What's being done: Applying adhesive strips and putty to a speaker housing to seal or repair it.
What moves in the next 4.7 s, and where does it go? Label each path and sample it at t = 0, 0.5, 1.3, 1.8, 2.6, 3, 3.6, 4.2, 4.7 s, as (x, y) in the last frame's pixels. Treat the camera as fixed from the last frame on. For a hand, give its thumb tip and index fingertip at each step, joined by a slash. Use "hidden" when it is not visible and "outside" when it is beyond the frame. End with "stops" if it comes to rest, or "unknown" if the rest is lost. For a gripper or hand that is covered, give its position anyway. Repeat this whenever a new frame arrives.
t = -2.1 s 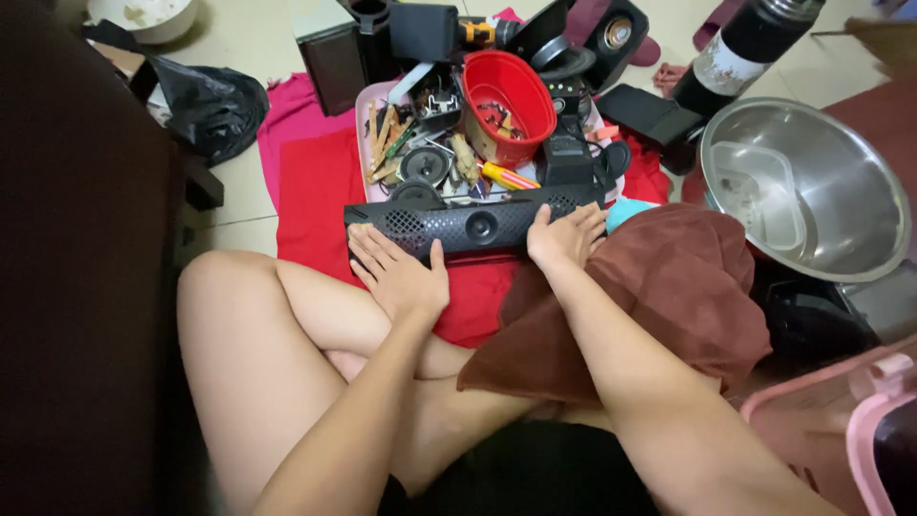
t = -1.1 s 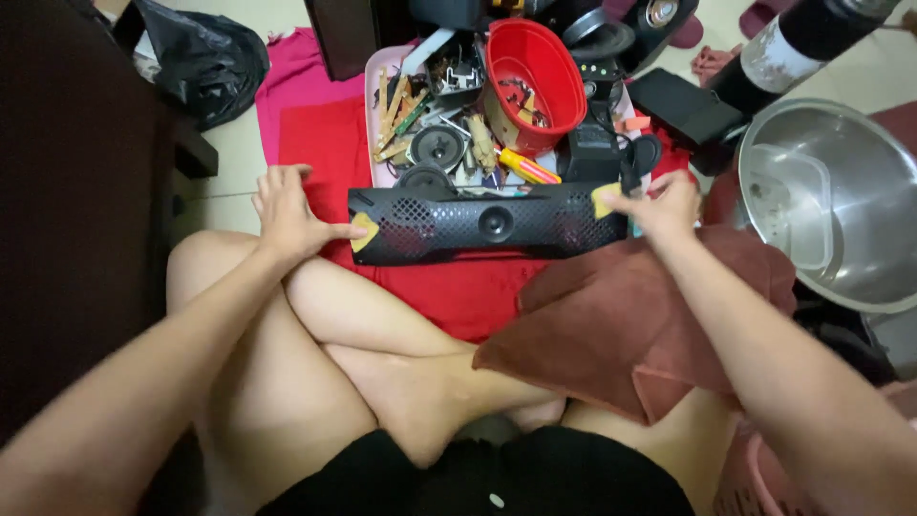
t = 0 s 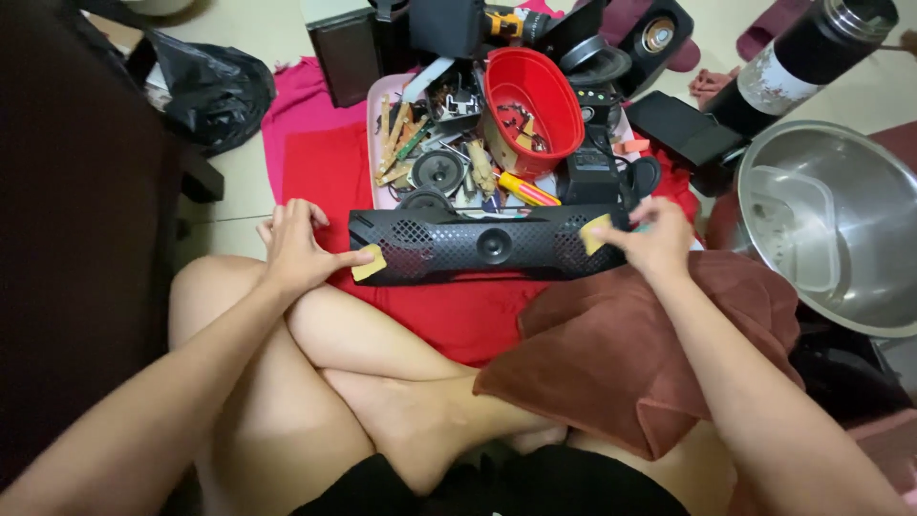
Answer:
small yellow square piece: (368, 262) (406, 253) (491, 263) (434, 283) (422, 282) (415, 278) (404, 277) (408, 279) (562, 299)
small yellow square piece: (596, 235) (581, 221) (511, 238) (581, 267) (440, 242) (448, 246) (530, 247) (517, 235) (579, 291)
left hand: (371, 262)/(323, 224) (411, 250)/(350, 207) (492, 259)/(455, 168) (437, 284)/(379, 208) (426, 283)/(391, 238) (419, 279)/(386, 261) (409, 272)/(386, 253) (409, 272)/(391, 271) (554, 289)/(545, 285)
right hand: (599, 234)/(635, 221) (581, 220)/(639, 196) (510, 237)/(584, 179) (580, 266)/(639, 193) (435, 245)/(501, 212) (444, 251)/(492, 210) (530, 250)/(573, 187) (513, 231)/(527, 229) (581, 308)/(593, 296)

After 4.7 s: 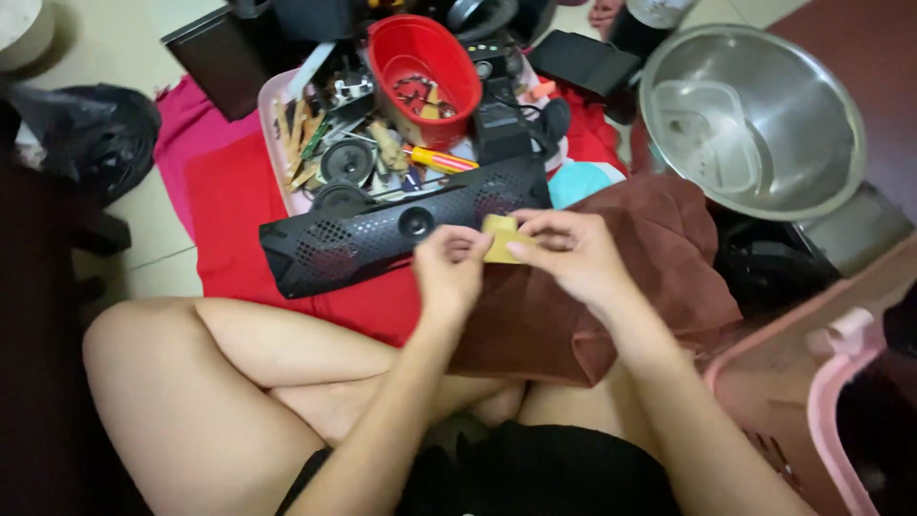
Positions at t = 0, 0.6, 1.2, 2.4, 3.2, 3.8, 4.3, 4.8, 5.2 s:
black speaker housing panel: (410, 225) (426, 237) (436, 266) (403, 270) (398, 257) stops
small yellow square piece: (499, 248) (635, 246) (633, 250) (568, 311) (570, 280) (581, 258) (575, 269) (574, 285) (567, 282)
small yellow square piece: (504, 234) (632, 235) (643, 237) (584, 269) (572, 268) (576, 258) (572, 265) stops
white plastic strip: hidden hidden hidden hidden hidden hidden (338, 133) (309, 145) (305, 134)
left hand: (488, 241)/(479, 239) (427, 214)/(404, 197) (447, 259)/(437, 258) (436, 304)/(437, 303) (363, 196)/(362, 189) (328, 138)/(318, 137) (322, 134)/(298, 134) (294, 186)/(302, 175) (293, 178)/(301, 170)
right hand: (510, 250)/(519, 236) (634, 243)/(640, 237) (643, 246)/(649, 240) (582, 275)/(583, 266) (578, 270)/(578, 263) (586, 261)/(586, 247) (579, 261)/(574, 256) (579, 272)/(577, 267) (577, 271)/(576, 265)

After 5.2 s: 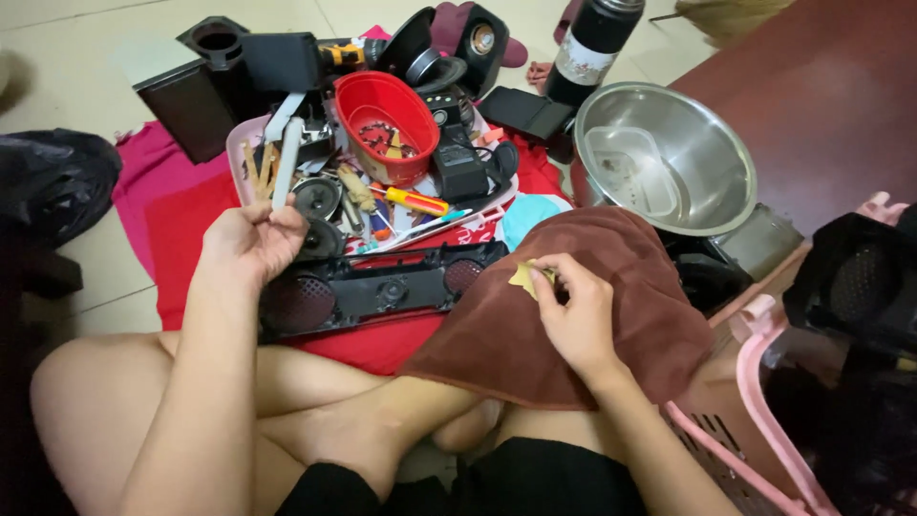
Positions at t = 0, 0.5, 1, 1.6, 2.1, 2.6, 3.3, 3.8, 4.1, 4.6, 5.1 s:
small yellow square piece: (523, 277) (369, 195) (282, 200) (293, 198) stops
small yellow square piece: (526, 274) (384, 189) (316, 188) (386, 278) (375, 298) (387, 283) (386, 287) (380, 300) (377, 287) (376, 283) (380, 278)
white plastic strip: (285, 166) (193, 302) (240, 284) (376, 268) (373, 273) (377, 276) (379, 275) (375, 267) (363, 271) stops
left hand: (272, 205)/(280, 199) (228, 317)/(267, 322) (245, 307)/(275, 303) (351, 283)/(381, 309) (350, 286)/(376, 313) (355, 289)/(379, 316) (355, 288)/(378, 316) (361, 288)/(384, 304) (359, 284)/(376, 281) (350, 283)/(379, 283) (345, 283)/(381, 297)
right hand: (532, 274)/(531, 269) (369, 205)/(371, 200) (323, 189)/(329, 176) (392, 269)/(399, 270) (383, 286)/(388, 285) (397, 272)/(402, 273) (399, 277)/(399, 278) (385, 288)/(391, 289) (389, 277)/(392, 277) (387, 275)/(391, 277) (393, 269)/(395, 270)

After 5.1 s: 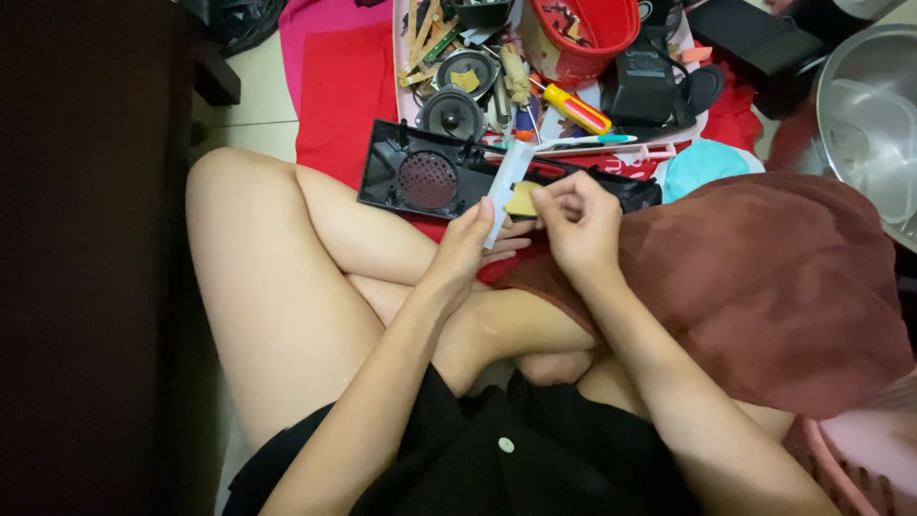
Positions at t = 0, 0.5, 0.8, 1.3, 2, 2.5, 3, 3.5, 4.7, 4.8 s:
small yellow square piece: (523, 199) (516, 210) (503, 232) (501, 233) (542, 188) (512, 222) (511, 218) (514, 208) (531, 204) (500, 252)
white plastic strip: (504, 191) (509, 196) (511, 194) (516, 195) (516, 205) (519, 198) (514, 199) (503, 196) (511, 200) (513, 196)
right hand: (541, 193)/(542, 195) (531, 203)/(531, 206) (510, 225)/(514, 226) (509, 221)/(515, 224) (560, 179)/(561, 182) (525, 205)/(530, 209) (530, 205)/(530, 203) (531, 201)/(533, 200) (549, 198)/(551, 196) (503, 243)/(508, 240)

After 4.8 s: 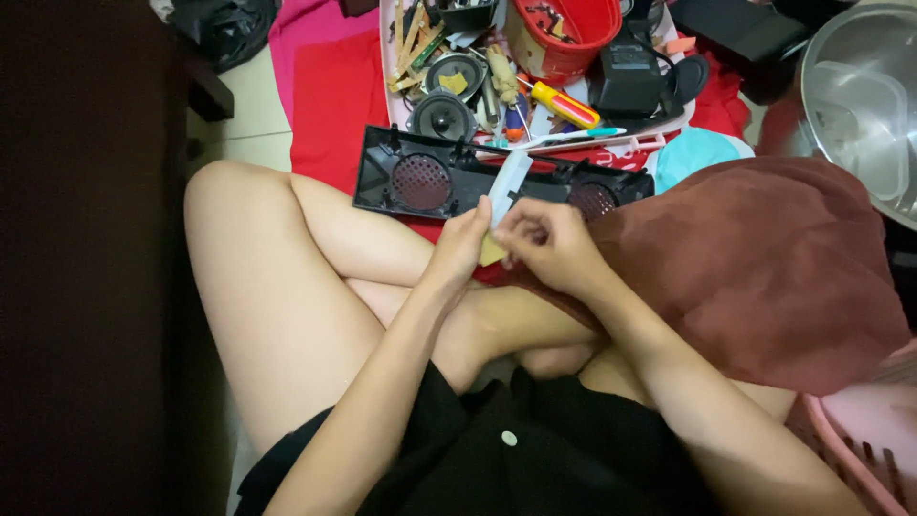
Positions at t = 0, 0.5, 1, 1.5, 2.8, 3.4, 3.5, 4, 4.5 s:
small yellow square piece: (493, 249) (543, 174) (525, 186) (498, 209) (564, 162) (555, 169) (513, 194) (499, 209) (500, 219)
white plastic strip: (504, 193) (501, 199) (503, 203) (499, 192) (515, 198) (506, 195) (461, 230) (494, 197) (510, 199)
left hand: (481, 196)/(500, 223) (461, 185)/(511, 221) (463, 187)/(513, 222) (481, 202)/(498, 209) (491, 211)/(502, 196) (533, 237)/(525, 202) (505, 211)/(506, 207) (525, 246)/(520, 247) (533, 248)/(514, 257)
right hand: (496, 240)/(500, 236) (554, 167)/(566, 174) (534, 184)/(543, 184) (507, 211)/(518, 204) (554, 168)/(572, 166) (555, 174)/(566, 178) (515, 206)/(531, 198) (508, 215)/(521, 210) (510, 216)/(526, 214)

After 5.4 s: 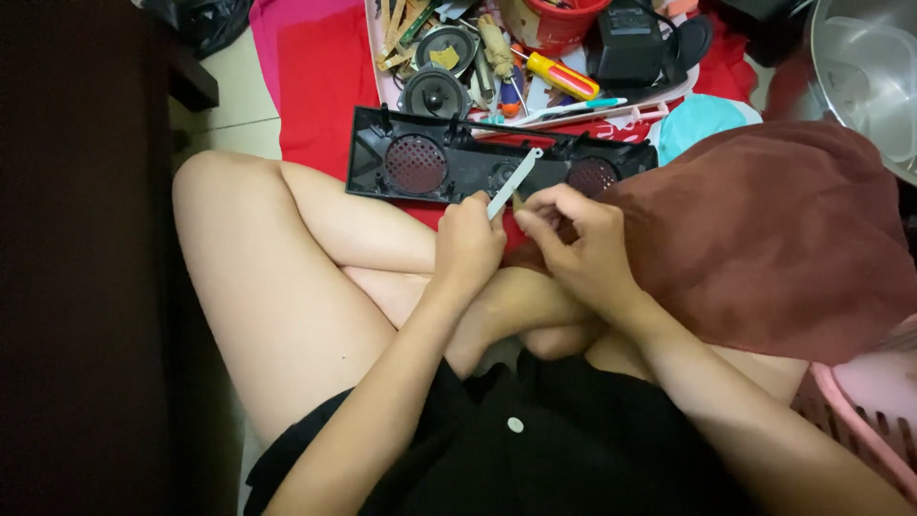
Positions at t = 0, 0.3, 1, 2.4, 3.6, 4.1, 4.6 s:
small yellow square piece: (517, 204) (570, 166) (535, 180) (515, 211) (557, 180) (543, 194) (536, 196)
white plastic strip: (513, 183) (516, 186) (512, 205) (524, 184) (525, 192) stops
left hand: (498, 207)/(491, 220) (500, 212)/(494, 222) (508, 218)/(502, 227) (502, 220)/(501, 225) (529, 217)/(519, 231) (529, 221)/(520, 235) (531, 226)/(520, 238)
right hand: (516, 217)/(521, 215) (595, 168)/(588, 172) (549, 181)/(554, 145) (530, 208)/(539, 147) (567, 176)/(558, 146) (548, 185)/(546, 148) (554, 181)/(547, 144)

